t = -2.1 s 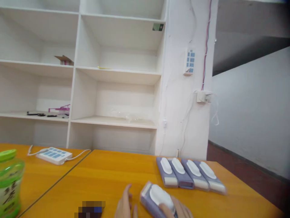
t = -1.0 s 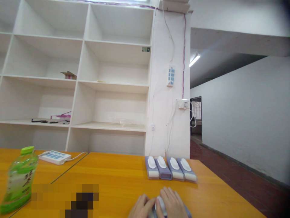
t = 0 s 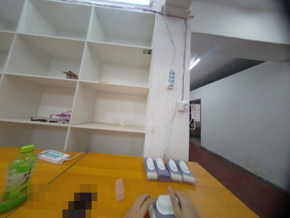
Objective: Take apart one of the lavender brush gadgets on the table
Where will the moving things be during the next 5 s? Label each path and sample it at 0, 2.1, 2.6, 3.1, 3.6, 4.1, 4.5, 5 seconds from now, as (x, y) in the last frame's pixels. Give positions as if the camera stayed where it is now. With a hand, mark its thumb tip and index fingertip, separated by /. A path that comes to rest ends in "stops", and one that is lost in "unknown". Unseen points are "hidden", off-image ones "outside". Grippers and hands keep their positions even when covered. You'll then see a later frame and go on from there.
small white roller: (152, 211) (148, 210) (147, 210) (145, 208) (145, 207) (144, 208) (132, 197) (122, 192)
right hand: (173, 195)/(170, 193) (149, 209)/(151, 199) (154, 205)/(151, 197) (153, 204)/(148, 196) (151, 202)/(145, 200) outside/(151, 193) (156, 213)/(153, 192) (161, 202)/(164, 189)

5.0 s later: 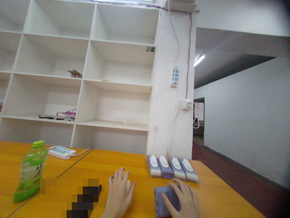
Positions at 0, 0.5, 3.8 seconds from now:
lavender brush body with white bristles: (170, 200) (167, 200) (159, 206)
small white roller: (128, 186) hidden (117, 179)
left hand: (130, 183)/(130, 174) (126, 182)/(127, 171) (151, 213)/(158, 206)
right hand: (166, 197)/(168, 184) outside/(164, 184) (160, 206)/(156, 188)

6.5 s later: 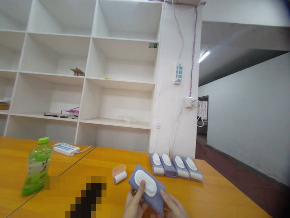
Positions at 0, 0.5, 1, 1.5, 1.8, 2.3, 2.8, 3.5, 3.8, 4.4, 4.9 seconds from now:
lavender brush body with white bristles: (146, 187) (152, 188) (150, 203) (151, 209) (150, 211) (146, 216) (144, 215) (146, 212) (145, 213) (140, 205) (128, 195)
lavender end cap: (159, 201) (169, 194) (163, 204) (168, 210) (169, 214) (165, 217) (164, 217) (164, 216) (166, 216) (179, 205) (184, 204)
left hand: (145, 180)/(144, 181) (144, 179)/(148, 180) (155, 209)/(159, 188) outside/(158, 192) outside/(158, 194) outside/(160, 203) outside/(160, 206) outside/(160, 197) outside/(160, 194) outside/(155, 191) outside/(143, 186)
right hand: (162, 190)/(154, 193) (169, 190)/(165, 189) (163, 201)/(160, 205) (165, 203)/(161, 204) (165, 209)/(157, 199) (161, 213)/(154, 200) (160, 211)/(153, 201) (160, 207)/(154, 205) (162, 207)/(157, 205) (175, 196)/(168, 194) (181, 195)/(176, 194)

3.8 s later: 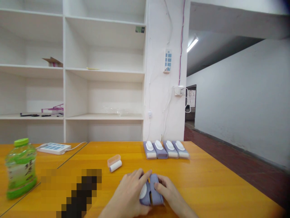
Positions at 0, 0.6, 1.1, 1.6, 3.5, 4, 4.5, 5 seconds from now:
lavender brush body with white bristles: (138, 191) (134, 186) (122, 180) (117, 180) stops
lavender end cap: (156, 190) (168, 179) (172, 177) (170, 172) (177, 181) stops
metal coil spring: hidden (154, 180) (157, 178) (158, 169) hidden hidden (154, 185) (154, 188)
small flat lavender plate: hidden hidden (145, 179) (147, 166) hidden hidden (148, 181) (146, 186)
left hand: (146, 213)/(152, 174) (142, 208)/(147, 172) (132, 198)/(137, 169) (146, 188)/(148, 169) unknown
right hand: (153, 183)/(149, 183) (164, 173)/(160, 172) (170, 171)/(166, 172) (173, 172)/(172, 165) unknown

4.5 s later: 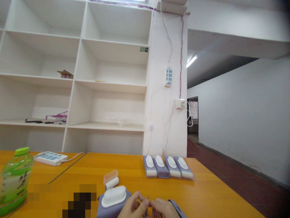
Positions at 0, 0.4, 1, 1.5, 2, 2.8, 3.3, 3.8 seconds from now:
lavender end cap: (178, 210) (178, 210) (178, 210) (178, 210) (178, 210) (178, 210) (166, 215) outside
metal coil spring: (154, 213) (153, 216) outside (153, 216) (153, 214) outside outside outside
small flat lavender plate: (146, 206) (144, 212) (140, 215) (140, 210) (104, 170) hidden hidden hidden
left hand: (148, 199)/(145, 208) (149, 205)/(148, 211) outside/(145, 211) (144, 189)/(142, 212) (104, 171)/(106, 171) (115, 172)/(115, 169) unknown
right hand: outside/(147, 213) outside/(145, 216) outside/(143, 217) outside/(147, 210) outside/(146, 210) (170, 194)/(171, 195) unknown

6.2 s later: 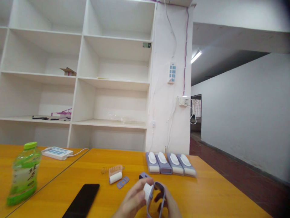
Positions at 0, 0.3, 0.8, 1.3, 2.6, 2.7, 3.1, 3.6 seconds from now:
lavender brush body with white bristles: (155, 199) (153, 202) (150, 207) (154, 208) (156, 210) (157, 211) (156, 213) (156, 215)
left hand: (145, 197)/(152, 183) (144, 186)/(151, 185) outside/(153, 184) outside/(156, 187) outside/(158, 190) outside/(158, 189) outside/(155, 190) outside/(148, 201)
right hand: (153, 206)/(152, 187) (152, 211)/(150, 191) (155, 210)/(150, 190) (157, 209)/(152, 189) (156, 206)/(154, 191) (156, 209)/(155, 190) (157, 208)/(154, 193) (154, 212)/(152, 195)

